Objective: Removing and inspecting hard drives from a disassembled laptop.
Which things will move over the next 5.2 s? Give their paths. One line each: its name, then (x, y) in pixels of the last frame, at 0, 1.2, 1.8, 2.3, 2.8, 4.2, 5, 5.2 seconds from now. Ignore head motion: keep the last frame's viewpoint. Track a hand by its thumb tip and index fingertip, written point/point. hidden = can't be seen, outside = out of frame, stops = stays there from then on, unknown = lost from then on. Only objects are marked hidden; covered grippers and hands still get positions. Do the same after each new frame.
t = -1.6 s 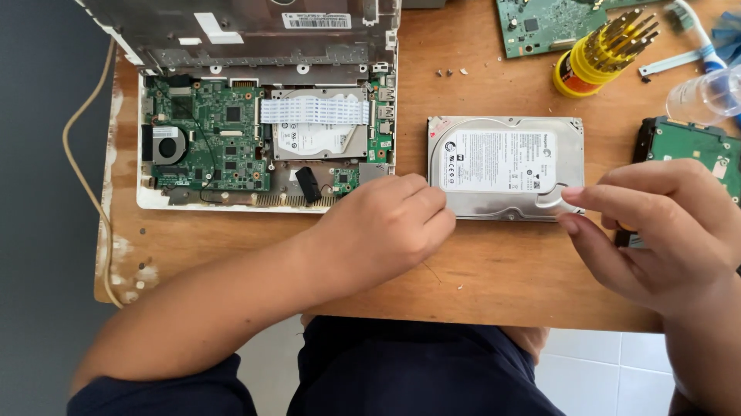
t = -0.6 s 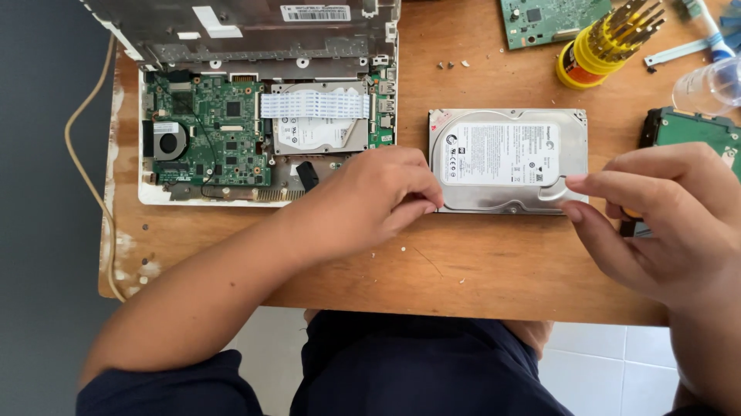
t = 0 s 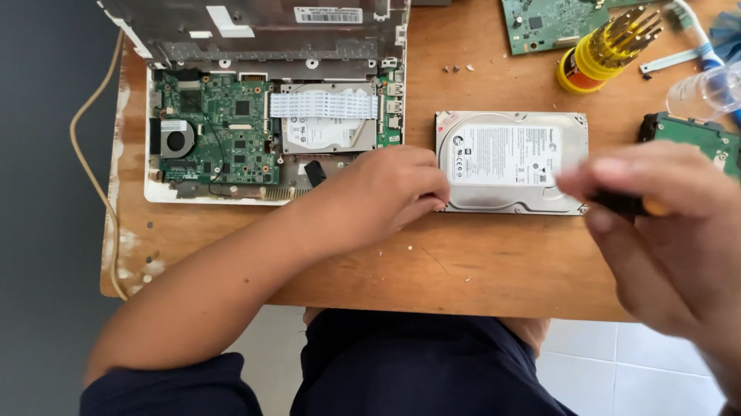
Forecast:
black and orange screwdriver: (625, 205) (501, 219) (499, 219) (498, 218) (480, 217) (484, 205) (469, 203) (480, 206)
left hand: (432, 205)/(435, 201) (432, 218)/(434, 209) (434, 219)/(434, 209) (433, 218)/(435, 211) (450, 222)/(456, 189) (492, 247)/(490, 176) (481, 226)/(485, 197) (494, 244)/(490, 188)
right hand: (594, 213)/(614, 165) (498, 237)/(518, 195) (493, 234)/(513, 194) (489, 230)/(507, 191) (483, 230)/(494, 192) (485, 235)/(521, 185) (496, 239)/(495, 204) (488, 230)/(513, 197)

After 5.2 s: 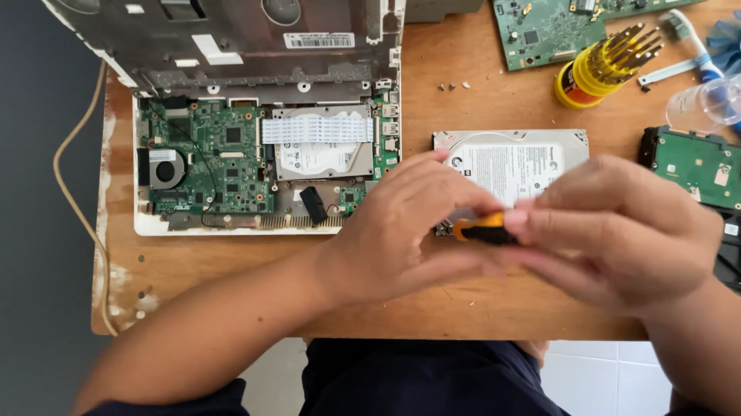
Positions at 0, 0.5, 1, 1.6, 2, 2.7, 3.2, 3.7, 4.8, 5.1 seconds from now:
black and orange screwdriver: (484, 230) (490, 231) (496, 243) (483, 222) (479, 237) (493, 250) (498, 243) (499, 255) (483, 77) (604, 136)
left hand: (500, 269)/(494, 214) (484, 249)/(490, 218) (490, 259)/(490, 227) (475, 245)/(482, 218) (471, 265)/(496, 214) (468, 261)/(486, 232) (463, 249)/(482, 229) outside (451, 239)/(467, 181) (457, 258)/(465, 207)
right hand: (493, 253)/(518, 221) (525, 252)/(514, 221) (498, 282)/(526, 234) (510, 246)/(505, 222) (484, 263)/(500, 230) (477, 259)/(513, 229) (474, 239)/(538, 232) (479, 269)/(508, 231) (477, 79)/(471, 71) (559, 146)/(590, 123)

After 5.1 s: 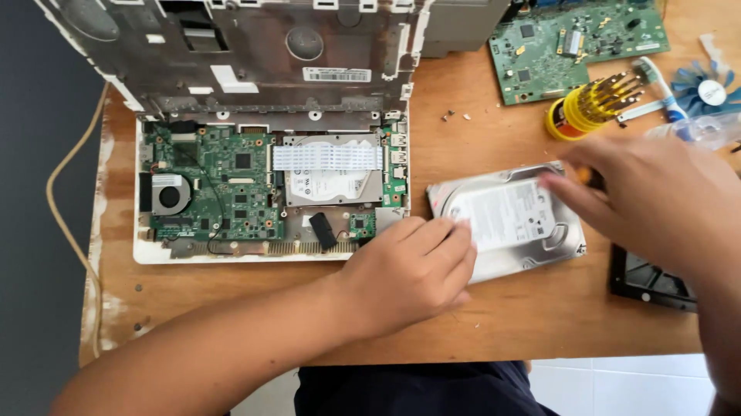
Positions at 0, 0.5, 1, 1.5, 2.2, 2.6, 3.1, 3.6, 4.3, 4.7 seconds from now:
silver hard drive with white label: (507, 222) (512, 248) (516, 253) (517, 217) (525, 205) (529, 182) (538, 192) stops
black and orange screwdriver: (591, 177) (587, 199) (597, 234) (530, 146) (481, 118) (529, 114) (553, 237) (528, 256) (509, 235) (512, 246)
left hand: (461, 290)/(470, 242) (495, 329)/(473, 221) (489, 320)/(476, 271) (498, 354)/(521, 282) (487, 227)/(493, 204) (515, 209)/(509, 202) (455, 229)/(479, 200) (459, 238)/(477, 217) (458, 240)/(472, 228) (460, 245)/(469, 232)
right hand: (551, 184)/(577, 164) (560, 212)/(556, 187) (556, 245)/(566, 186) (524, 156)/(495, 133) (478, 123)/(471, 107) (508, 114)/(513, 114) (522, 238)/(516, 235) (510, 259)/(503, 251) (495, 249)/(500, 244) (502, 251)/(498, 244)

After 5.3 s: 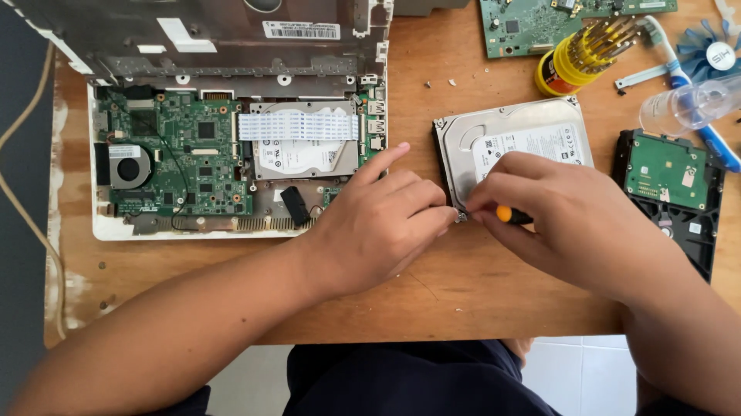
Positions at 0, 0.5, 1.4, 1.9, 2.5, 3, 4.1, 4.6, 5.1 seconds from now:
black and orange screwdriver: (512, 215) (582, 182) (546, 237) (516, 246) (522, 247) (515, 257) (485, 243) (490, 209) (490, 201)
left hand: (440, 221)/(446, 215) (441, 224)/(450, 216) (462, 225)/(459, 213) (461, 225)/(448, 218) (453, 217)/(441, 193) (447, 218)/(423, 180) (444, 202)/(442, 162) (445, 204)/(445, 154) (447, 209)/(450, 160)
right hand: (492, 221)/(482, 213) (523, 182)/(533, 155) (497, 220)/(498, 213) (472, 219)/(474, 212) (477, 213)/(479, 211) (475, 208)/(475, 214) (488, 232)/(483, 224) (478, 228)/(478, 222) (475, 226)/(473, 216)

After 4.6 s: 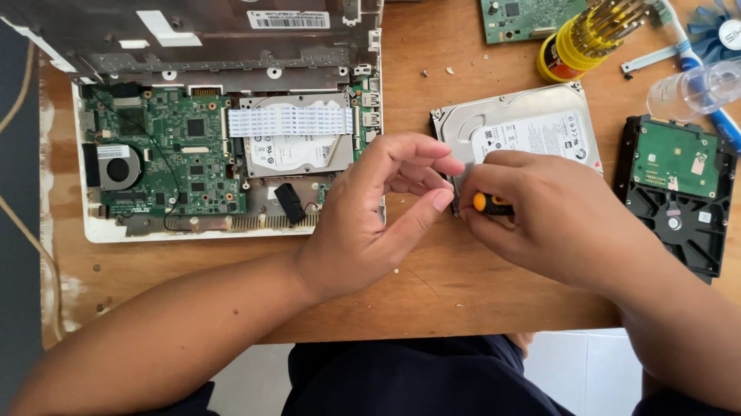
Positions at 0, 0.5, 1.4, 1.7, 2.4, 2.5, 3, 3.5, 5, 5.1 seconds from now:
black and orange screwdriver: (491, 203) (490, 195) (489, 201) (542, 170) (507, 215) (508, 214) (510, 212) (516, 206) (514, 202) (515, 197)
left hand: (441, 201)/(440, 148) (444, 205)/(446, 155) (443, 220)/(444, 218) (444, 223)/(446, 215) (444, 223)/(441, 217) (444, 224)/(441, 219) (444, 224)/(441, 219) (444, 224)/(444, 219) (446, 225)/(450, 215) (450, 223)/(454, 213)
right hand: (478, 223)/(478, 217) (475, 222)/(473, 211) (475, 224)/(467, 216) (524, 195)/(500, 166) (482, 237)/(484, 187) (484, 238)/(485, 184) (483, 236)/(485, 183) (490, 228)/(493, 174) (481, 221)/(494, 160) (482, 212)/(506, 151)

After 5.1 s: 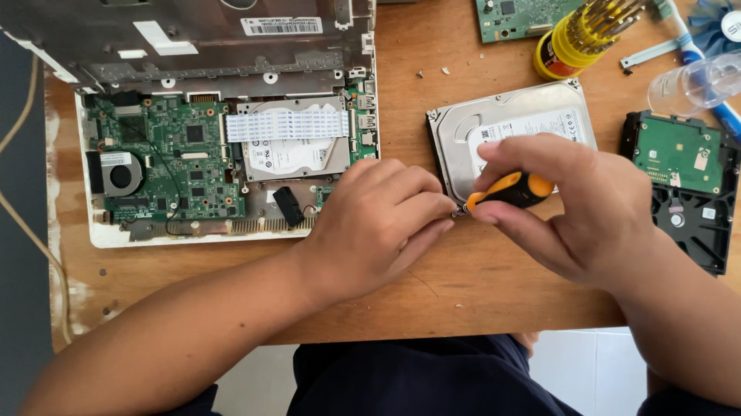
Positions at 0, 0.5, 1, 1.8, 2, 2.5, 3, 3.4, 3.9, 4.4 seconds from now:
black and orange screwdriver: (508, 192) (493, 208) (532, 201) (525, 210) (533, 209) (520, 204) (504, 199) (493, 196) (496, 197) (494, 208)
left hand: (445, 219)/(449, 209) (489, 220)/(474, 180) (427, 232)/(436, 209) (453, 200)/(446, 202) (460, 197)/(470, 197) (450, 179)/(470, 150) (443, 178)/(465, 143) (445, 189)/(465, 143) (446, 194)/(464, 152) (442, 191)/(462, 155)
right hand: (476, 208)/(498, 146) (464, 213)/(475, 174) (503, 186)/(524, 151) (484, 210)/(479, 191) (474, 199)/(487, 189) (490, 199)/(491, 191) (481, 217)/(473, 209) (472, 216)/(474, 210) stops

